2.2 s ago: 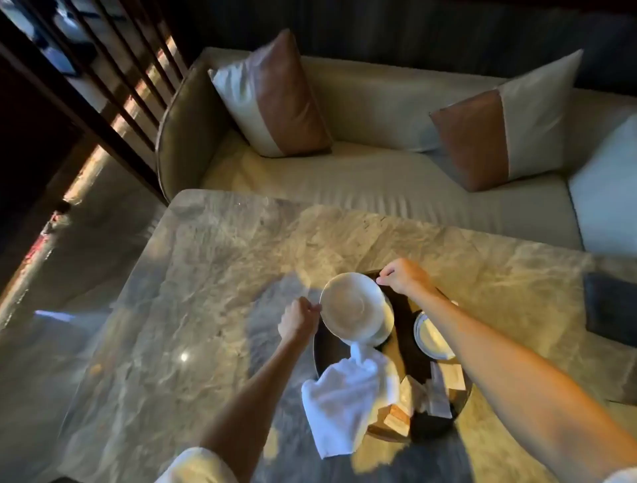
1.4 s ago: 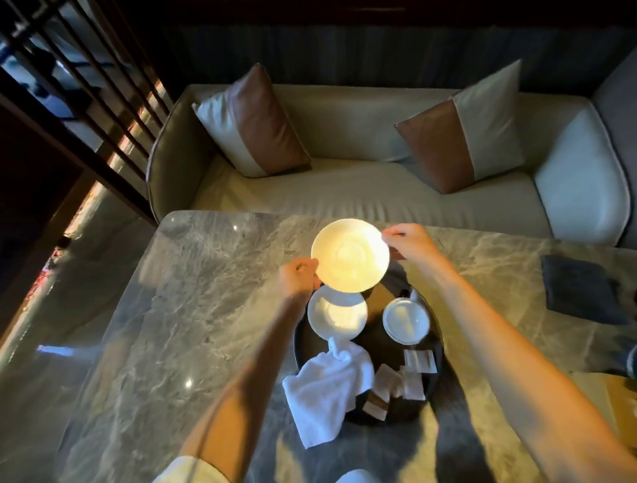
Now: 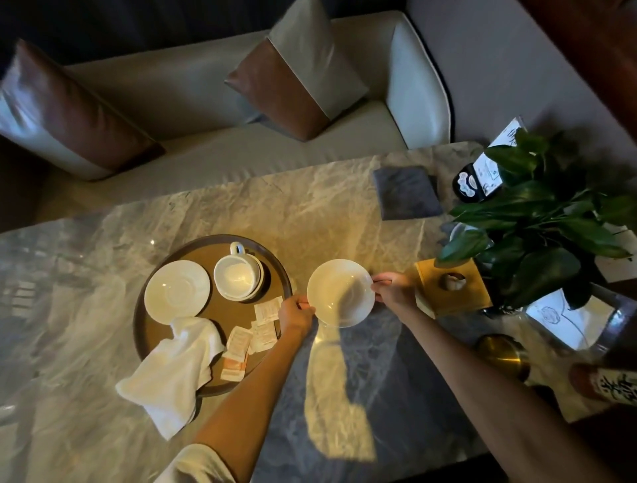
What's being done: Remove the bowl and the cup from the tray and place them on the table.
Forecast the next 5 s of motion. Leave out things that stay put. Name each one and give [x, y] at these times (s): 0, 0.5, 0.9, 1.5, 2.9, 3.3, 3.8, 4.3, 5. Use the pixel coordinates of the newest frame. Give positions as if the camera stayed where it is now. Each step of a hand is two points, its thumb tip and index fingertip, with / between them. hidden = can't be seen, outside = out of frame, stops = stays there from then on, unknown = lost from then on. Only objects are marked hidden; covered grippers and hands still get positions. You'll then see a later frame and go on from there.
white saucer: [177, 292] [177, 292] [177, 292] [171, 291] [349, 384] [357, 383] [356, 384] stops
left hand: [310, 311]/[309, 303] [263, 283]/[260, 300] [137, 299]/[135, 308] [134, 316]/[144, 320] [318, 405]/[313, 408] [328, 404]/[320, 404] [327, 404]/[320, 407] [295, 389]/[291, 404] [206, 269]/[211, 267]
right hand: [373, 288]/[372, 281] [321, 255]/[322, 254] [178, 271]/[185, 272] [204, 274]/[210, 274] [385, 381]/[383, 370] [390, 378]/[388, 369] [389, 376]/[388, 369] [383, 352]/[381, 357] [248, 262]/[255, 255]

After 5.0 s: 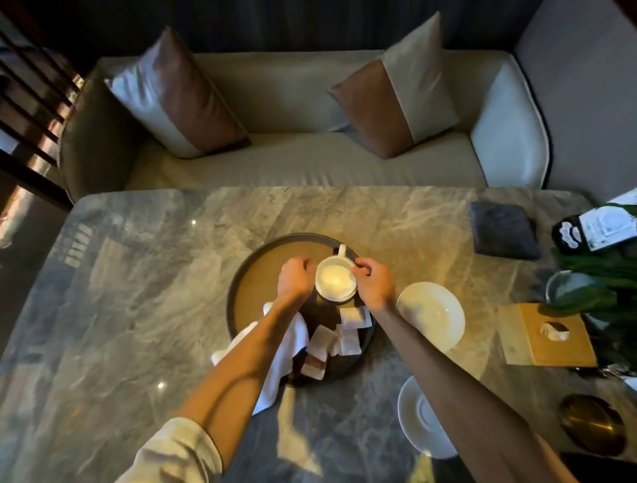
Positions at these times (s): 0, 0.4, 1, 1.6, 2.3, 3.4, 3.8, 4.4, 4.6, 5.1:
white cup: [335, 279] [337, 277] [393, 305] [439, 413] [442, 419] stops
black cup with white interior: [345, 284] [345, 284] [345, 284] [345, 284] [345, 284] [345, 284] [345, 284] [337, 278] [336, 278] [395, 272]
left hand: [311, 265]/[312, 263] [318, 272]/[326, 268] [372, 309]/[365, 297] [420, 415]/[415, 407] [425, 419]/[418, 409] [424, 420]/[416, 409] [359, 329]/[362, 338] [321, 284]/[316, 280] [324, 287]/[322, 281] [381, 281]/[377, 272]
right hand: [354, 266]/[357, 261] [358, 277]/[357, 264] [417, 300]/[409, 286] [460, 420]/[455, 401] [463, 424]/[462, 404] [463, 423]/[460, 407] [441, 326]/[434, 316] [354, 280]/[356, 265] [356, 283]/[355, 265] [415, 281]/[416, 262]

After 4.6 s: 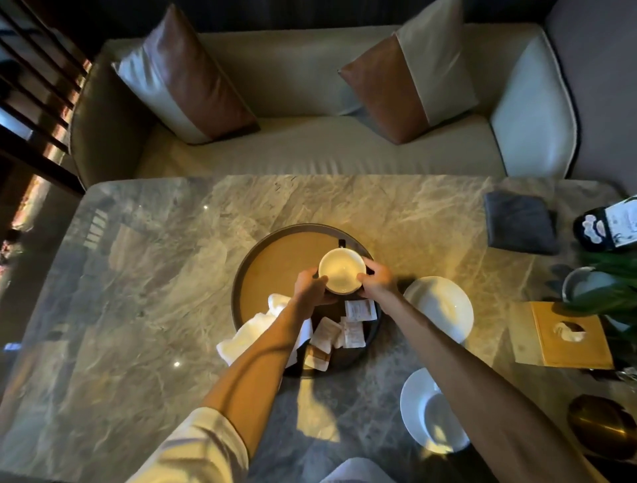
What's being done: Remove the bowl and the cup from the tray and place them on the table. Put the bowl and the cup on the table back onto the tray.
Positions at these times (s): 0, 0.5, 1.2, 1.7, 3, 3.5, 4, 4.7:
black cup with white interior: [341, 271] [402, 266] [446, 311] stops
left hand: [328, 280]/[327, 274] [387, 276]/[382, 266] [431, 324]/[428, 310] [427, 324]/[421, 309] [431, 326]/[422, 311] [412, 327]/[419, 328] [394, 386]/[400, 392] [403, 312]/[405, 316]
right hand: [362, 276]/[361, 257] [422, 276]/[424, 256] [468, 316]/[467, 299] [464, 316]/[462, 299] [467, 318]/[465, 301] [489, 329]/[481, 331] [487, 393]/[484, 393] [476, 319]/[473, 331]

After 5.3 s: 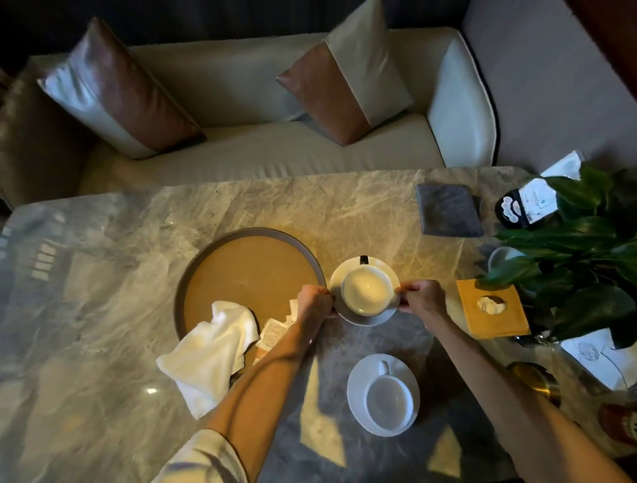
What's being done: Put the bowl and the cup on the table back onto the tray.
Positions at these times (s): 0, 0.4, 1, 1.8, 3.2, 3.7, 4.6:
white saucer: [364, 291] [271, 267] [211, 278] stops
white saucer: [383, 395] [383, 395] [383, 395] [383, 395] [380, 388] [380, 388] [301, 307]
white cup: [389, 402] [389, 402] hidden hidden [388, 400] [388, 399] [299, 306]
black cup with white interior: [366, 290] [272, 267] [210, 278] [213, 281] [206, 280] stops
left hand: [326, 300]/[334, 303] [235, 284]/[234, 285] [170, 302]/[181, 297] [179, 300]/[186, 295] [346, 400]/[343, 397] [351, 399]/[350, 401] [260, 319]/[267, 315]
right hand: [398, 294]/[397, 288] [306, 264]/[307, 264] [247, 272]/[247, 268] [250, 272]/[250, 268] [415, 394]/[415, 387] [414, 405]/[411, 398] [329, 305]/[330, 299]

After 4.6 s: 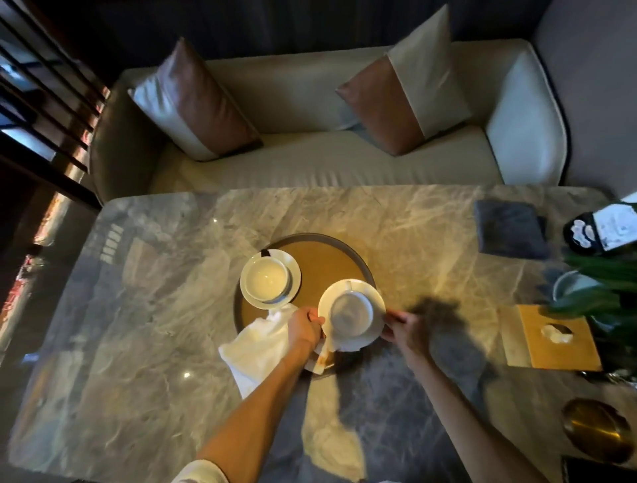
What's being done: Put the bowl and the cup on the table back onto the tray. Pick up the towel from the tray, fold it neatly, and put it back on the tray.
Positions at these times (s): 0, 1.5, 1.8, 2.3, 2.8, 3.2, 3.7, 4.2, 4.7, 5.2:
white saucer: [351, 315] [334, 277] stops
white cup: [351, 314] [333, 275] stops
white towel: [258, 349] [258, 349] [258, 349] [258, 349] [258, 349] [258, 349] [258, 349] [258, 349] [256, 361] [244, 364]
left hand: [314, 321]/[321, 319] [310, 294]/[308, 277] [317, 288]/[313, 274] [320, 295]/[319, 276] [323, 290]/[322, 277] [319, 301]/[312, 280] [263, 364]/[272, 361] [235, 362]/[221, 345] [220, 351]/[221, 356] [268, 266]/[273, 292]
right hand: [381, 316]/[381, 310] [365, 280]/[365, 275] [354, 273]/[353, 278] [352, 280]/[353, 281] [354, 280]/[354, 282] [357, 280]/[359, 283] [337, 342]/[338, 343] [294, 337]/[309, 340] [298, 341]/[294, 346] [274, 322]/[262, 287]

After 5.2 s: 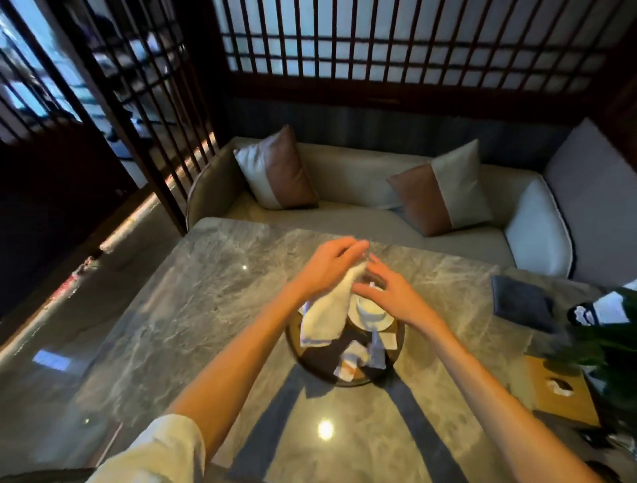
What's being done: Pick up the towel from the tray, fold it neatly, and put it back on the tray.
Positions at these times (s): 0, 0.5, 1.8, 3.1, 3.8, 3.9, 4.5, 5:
white towel: [329, 307] [431, 221] [515, 194] [499, 194] [512, 192] [523, 216] [507, 223] [526, 246]
left hand: [363, 244]/[362, 261] [403, 191]/[407, 171] [457, 89]/[444, 96] [446, 169]/[437, 174] [531, 85]/[538, 115] [551, 85]/[586, 101] [567, 75]/[574, 82] [572, 86]/[570, 100]
right hand: [353, 286]/[349, 262] [452, 183]/[457, 182] outside/[624, 95] outside/[624, 43] [565, 87]/[547, 82] [578, 83]/[566, 75] [574, 102]/[580, 78] [539, 137]/[532, 110]

